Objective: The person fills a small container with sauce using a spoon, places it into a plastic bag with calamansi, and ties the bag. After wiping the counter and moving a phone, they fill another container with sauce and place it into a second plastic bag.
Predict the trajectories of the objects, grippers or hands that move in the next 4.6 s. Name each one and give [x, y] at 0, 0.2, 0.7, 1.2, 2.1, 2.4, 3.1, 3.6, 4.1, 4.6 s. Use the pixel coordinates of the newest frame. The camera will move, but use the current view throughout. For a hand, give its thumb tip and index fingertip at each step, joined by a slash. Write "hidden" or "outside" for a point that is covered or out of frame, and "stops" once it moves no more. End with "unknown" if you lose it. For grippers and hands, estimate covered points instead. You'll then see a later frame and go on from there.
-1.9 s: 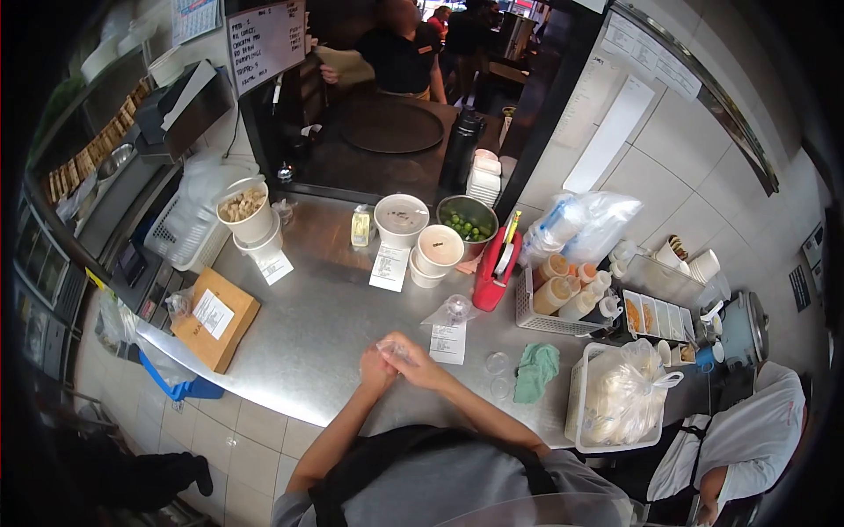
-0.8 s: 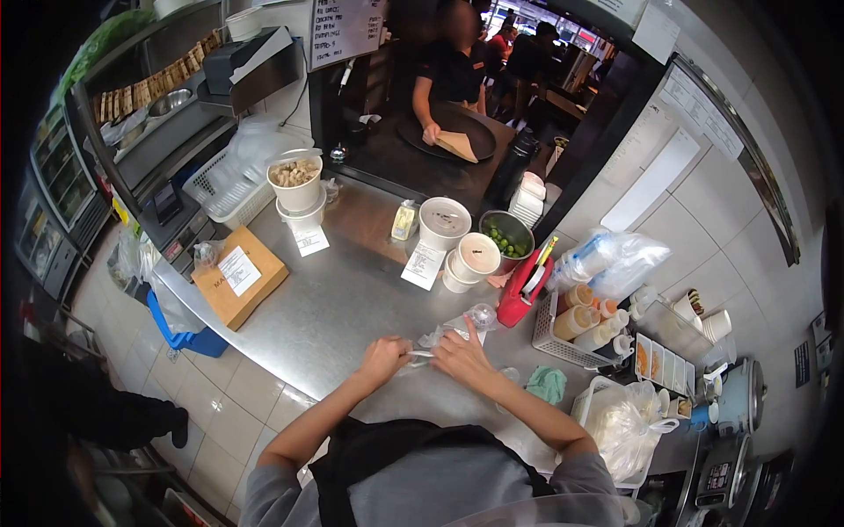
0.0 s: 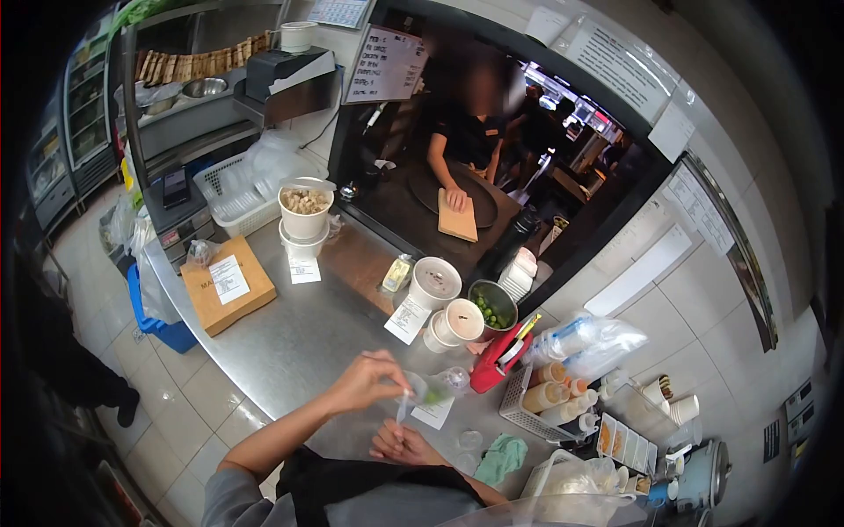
small clear plastic bag with calamansi and sauce cup: [419, 391] [451, 436] [389, 394] [373, 386] [367, 407] [365, 413] [402, 467] [405, 441] [380, 392] [380, 392]
left hand: [405, 394]/[406, 388] [418, 428]/[423, 423] [378, 401]/[380, 395] [369, 388]/[368, 382] [365, 386]/[368, 386] [365, 396]/[368, 396] [405, 459]/[416, 439] [408, 426]/[417, 420] [465, 422]/[476, 411] [506, 461]/[510, 459]
right hand: [400, 430]/[399, 438] [407, 404]/[409, 406] [406, 387]/[403, 399] [373, 393]/[378, 386] [371, 391]/[385, 379] [374, 400]/[369, 392] [397, 463]/[400, 460] [431, 438]/[427, 425] [569, 477]/[569, 471] [541, 481]/[547, 471]

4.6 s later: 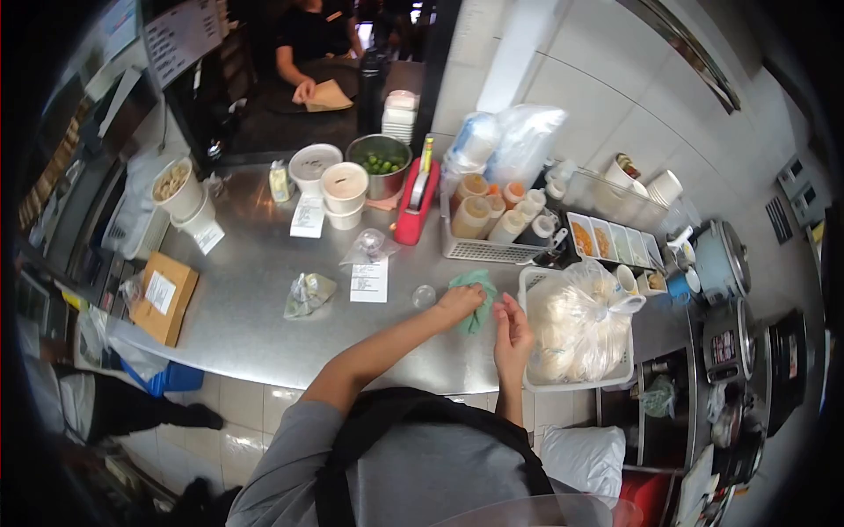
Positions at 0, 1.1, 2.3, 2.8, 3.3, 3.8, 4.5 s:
white plastic carrier bag: hidden [97, 334] hidden [136, 128] [284, 103] [263, 116] [263, 116]
left hand: [473, 305]/[478, 300] [119, 333]/[117, 334] [144, 381]/[146, 382] [206, 104]/[200, 117] [271, 105]/[277, 115] [250, 105]/[243, 97] [434, 301]/[448, 272]
right hand: [502, 313]/[505, 298] [365, 266]/[371, 245] [429, 362]/[448, 346] [403, 346]/[414, 340] [405, 343]/[420, 337] [439, 340]/[454, 328] [468, 311]/[472, 302]

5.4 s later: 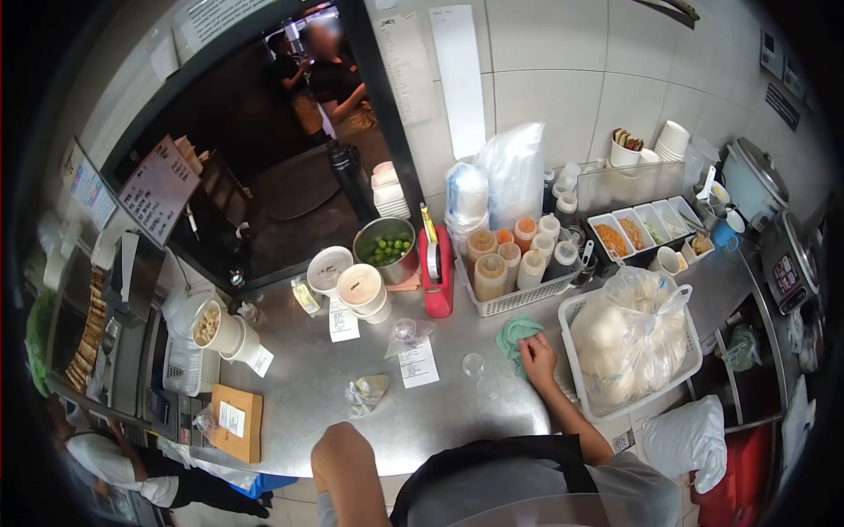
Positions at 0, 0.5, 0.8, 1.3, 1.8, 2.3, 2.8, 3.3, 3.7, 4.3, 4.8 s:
left hand: outside outside outside outside outside [273, 450]/[240, 477] [212, 416]/[187, 427] [169, 401]/[149, 416] [164, 403]/[143, 403] [164, 395]/[150, 397] [166, 407]/[140, 397]
right hand: [521, 343]/[525, 348] [522, 342]/[524, 348] [522, 341]/[524, 348] [520, 343]/[524, 348] [520, 341]/[523, 348] [521, 342]/[522, 347] [521, 339]/[524, 344] [528, 337]/[536, 336] [527, 336]/[536, 334] [524, 336]/[535, 337] [530, 339]/[542, 332]

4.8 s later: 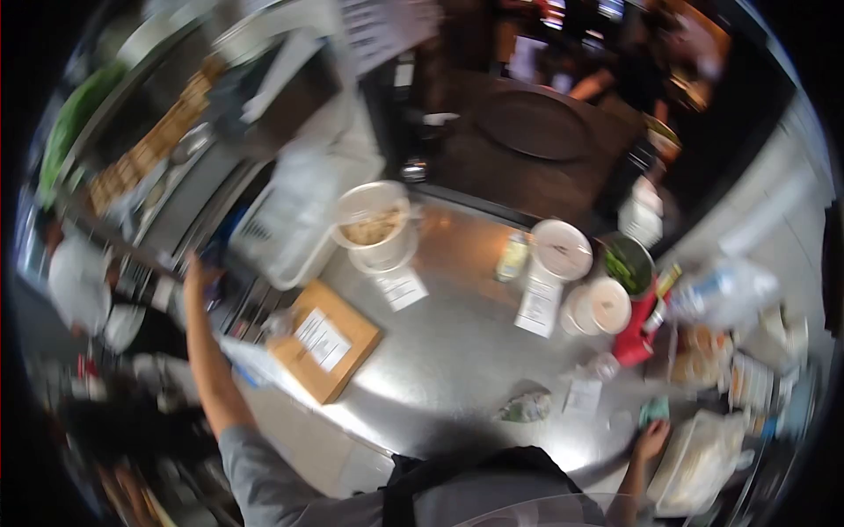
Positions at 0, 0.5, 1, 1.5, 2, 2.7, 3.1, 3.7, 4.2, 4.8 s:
smartphone: [214, 274] [194, 272] [199, 187] [520, 110] [540, 142] [555, 144] [556, 146] [551, 152] stops
left hand: [221, 270]/[189, 242] [183, 260]/[193, 269] [178, 188]/[195, 174] [504, 88]/[505, 106] [545, 145]/[512, 133] [558, 143]/[536, 118] [532, 137]/[543, 134] [514, 142]/[500, 131] [513, 152]/[487, 136] [594, 457]/[607, 455]

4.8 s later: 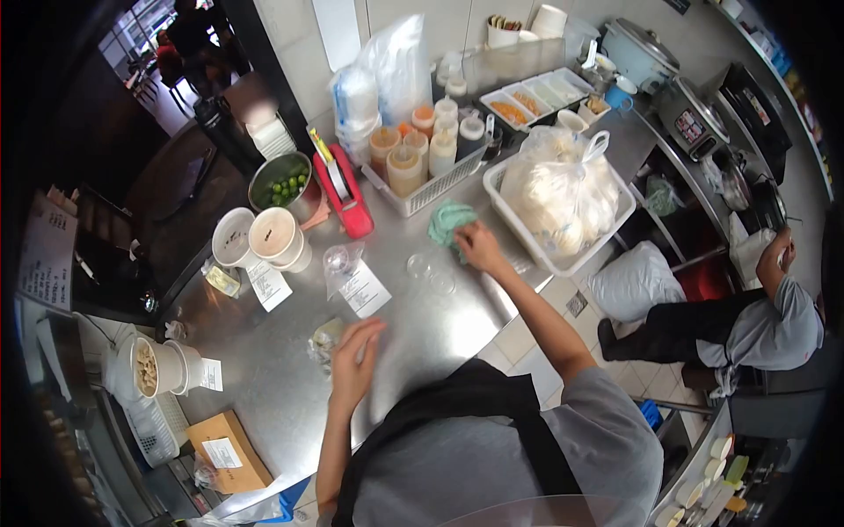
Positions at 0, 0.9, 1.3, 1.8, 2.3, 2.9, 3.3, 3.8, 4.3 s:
small clear sauce cup with hinged lid: [419, 266] [395, 255] [397, 260] [398, 257] [404, 262] [404, 261] [403, 263] [358, 274] [363, 283]
squeeze bottle of orange sauce: [456, 91] [456, 91] [457, 87] [463, 80] [478, 196] [476, 237] [469, 273] [433, 259] [415, 258]
left hand: [373, 340]/[381, 327] [407, 260]/[390, 249] [410, 259]/[396, 248] [413, 257]/[397, 252] [418, 262]/[402, 255] [418, 261]/[400, 256] [416, 259]/[400, 257] [383, 275]/[345, 258] [381, 293]/[328, 266]
right hand: [456, 239]/[458, 232] [515, 188]/[506, 178] [461, 99]/[452, 93] [472, 82]/[468, 55] [488, 163]/[501, 100] [480, 203]/[461, 212] [460, 239]/[446, 253] [423, 255]/[440, 217] [412, 277]/[407, 241]

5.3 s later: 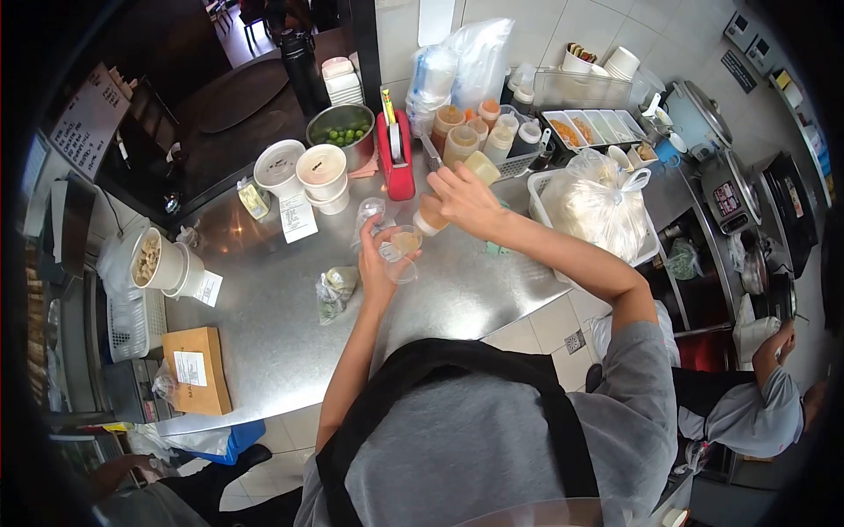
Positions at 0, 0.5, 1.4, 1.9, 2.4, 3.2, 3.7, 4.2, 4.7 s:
small clear sauce cup with hinged lid: [405, 241] [408, 241] [410, 238] [413, 223] [390, 254] [411, 248] [421, 258] [424, 262] [422, 271]
squeeze bottle of orange sauce: [456, 194] [458, 192] [464, 200] [469, 179] [522, 91] [524, 99] stops
left hand: [418, 252]/[378, 218] [420, 252]/[381, 216] [423, 251]/[383, 216] [428, 240]/[373, 193] [412, 272]/[353, 230] [427, 271]/[379, 220] [426, 281]/[399, 223] [404, 254]/[418, 263] [417, 259]/[418, 270]
right hand: [443, 206]/[430, 197] [445, 205]/[434, 196] [454, 206]/[443, 200] [460, 193]/[452, 154] [516, 85]/[530, 60] [430, 206]/[426, 229] [435, 240]/[426, 254] [438, 249]/[429, 261] [429, 264]/[421, 268]

